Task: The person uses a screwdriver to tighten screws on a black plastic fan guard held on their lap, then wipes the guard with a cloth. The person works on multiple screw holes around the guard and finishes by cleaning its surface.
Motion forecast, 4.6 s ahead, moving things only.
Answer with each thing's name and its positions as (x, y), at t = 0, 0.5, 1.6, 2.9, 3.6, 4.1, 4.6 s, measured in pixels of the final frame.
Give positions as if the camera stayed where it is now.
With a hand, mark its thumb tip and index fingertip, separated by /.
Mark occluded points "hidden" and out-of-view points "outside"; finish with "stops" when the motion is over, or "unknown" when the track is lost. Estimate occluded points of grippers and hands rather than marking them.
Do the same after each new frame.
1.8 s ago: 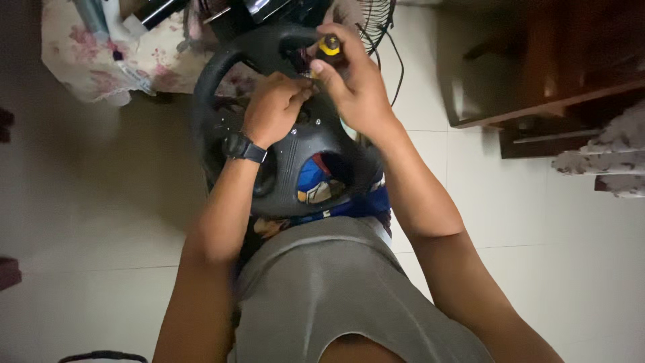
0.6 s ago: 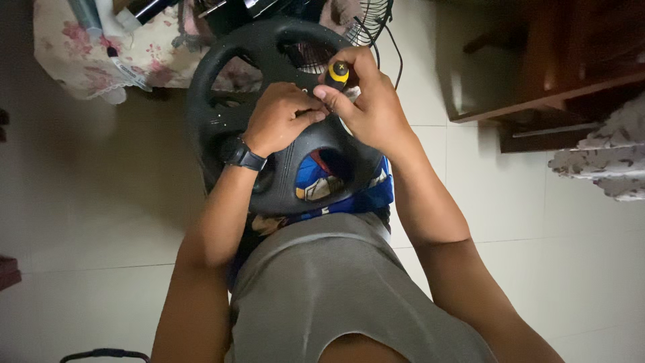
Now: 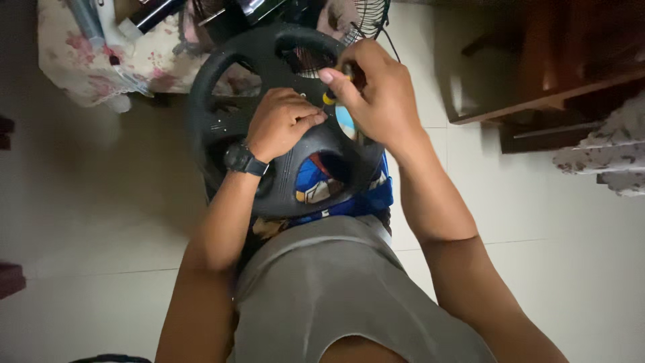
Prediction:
left hand: (322, 118)/(319, 117) (319, 116)/(319, 114) (318, 122)/(317, 119) (326, 126)/(326, 108) (327, 100)/(330, 87) (326, 104)/(325, 97) (322, 104)/(325, 92)
right hand: (322, 71)/(339, 61) (325, 81)/(348, 59) (320, 92)/(337, 69) (317, 93)/(344, 69) (323, 91)/(330, 66) (320, 99)/(349, 81) (324, 110)/(326, 79)

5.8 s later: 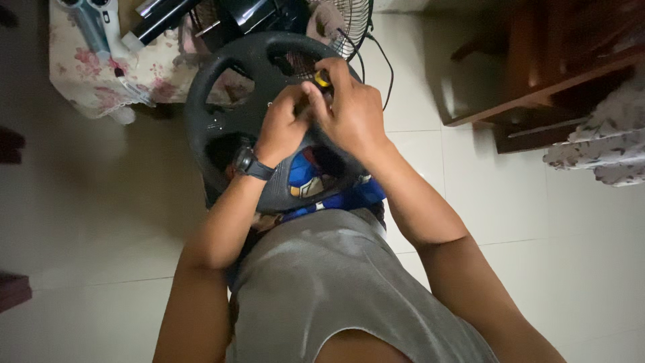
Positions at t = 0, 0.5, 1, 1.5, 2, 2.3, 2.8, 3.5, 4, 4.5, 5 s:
yellow and black screwdriver: (321, 85) (313, 82) (320, 80) (313, 76) (320, 81) (319, 85) (297, 73) (275, 81) (266, 78) (266, 76) (263, 66)
left hand: (316, 106)/(314, 92) (316, 105)/(315, 100) (312, 98)/(317, 97) (307, 99)/(317, 97) (310, 99)/(319, 105) (309, 95)/(321, 101) (264, 109)/(262, 96) (268, 106)/(272, 92) (268, 101)/(276, 100) (269, 98)/(275, 95) (266, 87)/(268, 89)
right hand: (306, 88)/(323, 66) (299, 51)/(311, 78) (316, 69)/(312, 70) (307, 37)/(306, 66) (307, 58)/(316, 69) (310, 93)/(314, 71) (294, 57)/(301, 45) (285, 84)/(268, 52) (267, 86)/(255, 59) (260, 71)/(263, 46) (257, 71)/(251, 31)

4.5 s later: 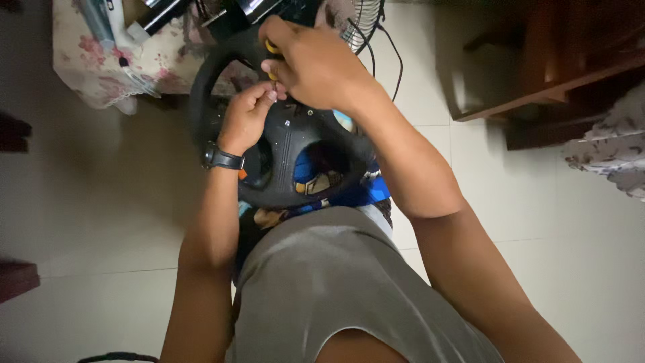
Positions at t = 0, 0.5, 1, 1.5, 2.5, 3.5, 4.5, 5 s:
left hand: (275, 90)/(281, 88) (273, 79)/(275, 81) (278, 78)/(283, 84) (276, 82)/(281, 78) (277, 82)/(283, 85) (280, 71)/(286, 67) (279, 75)/(281, 66) (274, 75)/(278, 68)
right hand: (267, 63)/(270, 37) (263, 63)/(257, 21) (278, 62)/(266, 35) (270, 63)/(268, 34) (276, 66)/(263, 32) (274, 70)/(277, 34) (268, 70)/(267, 39) (259, 65)/(272, 40)

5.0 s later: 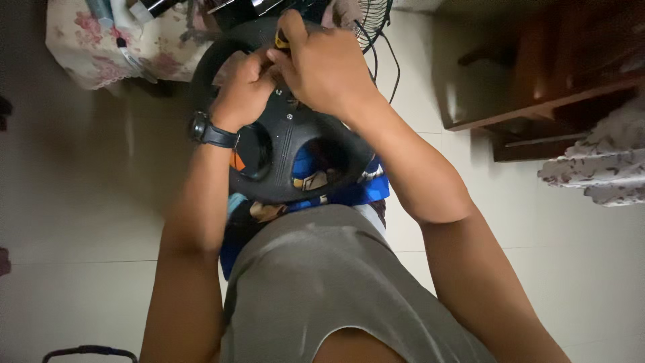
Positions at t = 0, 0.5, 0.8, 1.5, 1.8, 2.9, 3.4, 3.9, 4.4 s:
yellow and black screwdriver: (281, 49) (282, 46) (284, 42) (285, 51) (286, 50) (367, 23) outside outside outside
small pinkish cloth: (343, 12) (343, 12) (343, 12) (343, 12) (343, 12) (343, 12) (343, 12) (343, 12) outside
left hand: (283, 67)/(287, 61) (284, 64)/(282, 48) (290, 61)/(289, 55) (284, 74)/(290, 54) (286, 70)/(291, 52) (299, 60)/(301, 40) (306, 63)/(305, 48) (304, 60)/(307, 50) (299, 53)/(301, 44)
right hand: (271, 54)/(288, 30) (270, 55)/(287, 28) (276, 50)/(287, 23) (275, 68)/(279, 37) (273, 59)/(286, 33) (400, 18)/(397, 17) (344, 0)/outside outside (357, 4)/outside

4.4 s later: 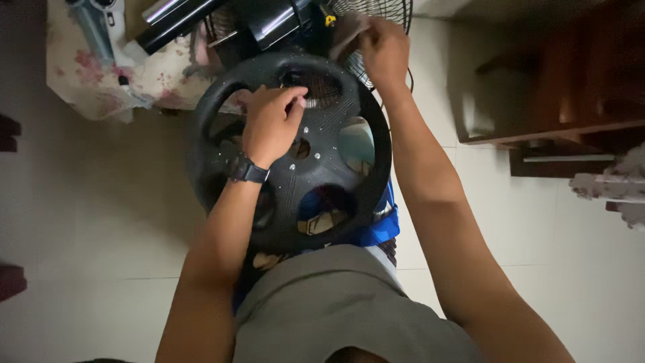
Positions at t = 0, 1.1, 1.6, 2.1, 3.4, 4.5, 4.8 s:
small pinkish cloth: (349, 33) (321, 129) (330, 119) (316, 142) (320, 137) (355, 193) (332, 168)
left hand: (302, 100)/(304, 90) (275, 115)/(262, 99) (275, 116)/(263, 98) (275, 118)/(264, 100) stops
right hand: (367, 33)/(368, 21) (322, 144)/(318, 115) (338, 127)/(342, 103) (328, 149)/(325, 125) (334, 155)/(325, 137) (362, 208)/(357, 183) (334, 185)/(338, 157)

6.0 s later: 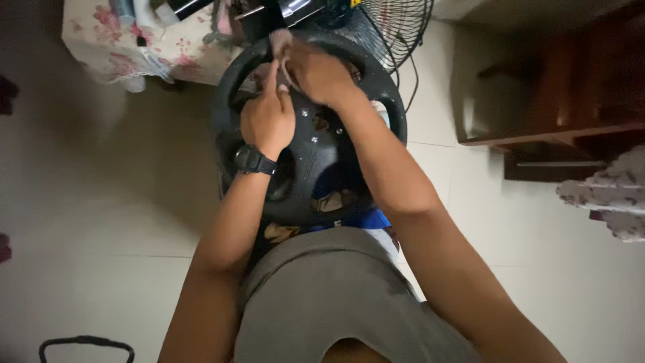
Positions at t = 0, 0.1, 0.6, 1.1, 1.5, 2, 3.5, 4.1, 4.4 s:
small pinkish cloth: (282, 48) (283, 39) (321, 29) (285, 45) (300, 87) (289, 40) (296, 43) (318, 90) (296, 56)
left hand: (284, 87)/(273, 56) (284, 90)/(274, 61) (307, 96)/(304, 78) (316, 124)/(312, 123) (315, 125)/(312, 121) (312, 121)/(309, 121) (311, 117)/(310, 116) stops
right hand: (292, 69)/(286, 54) (293, 60)/(289, 47) (330, 44)/(321, 34) (300, 60)/(290, 52) (324, 102)/(311, 90) (297, 61)/(285, 51) (308, 57)/(293, 48) (331, 118)/(317, 101) (306, 76)/(296, 61)

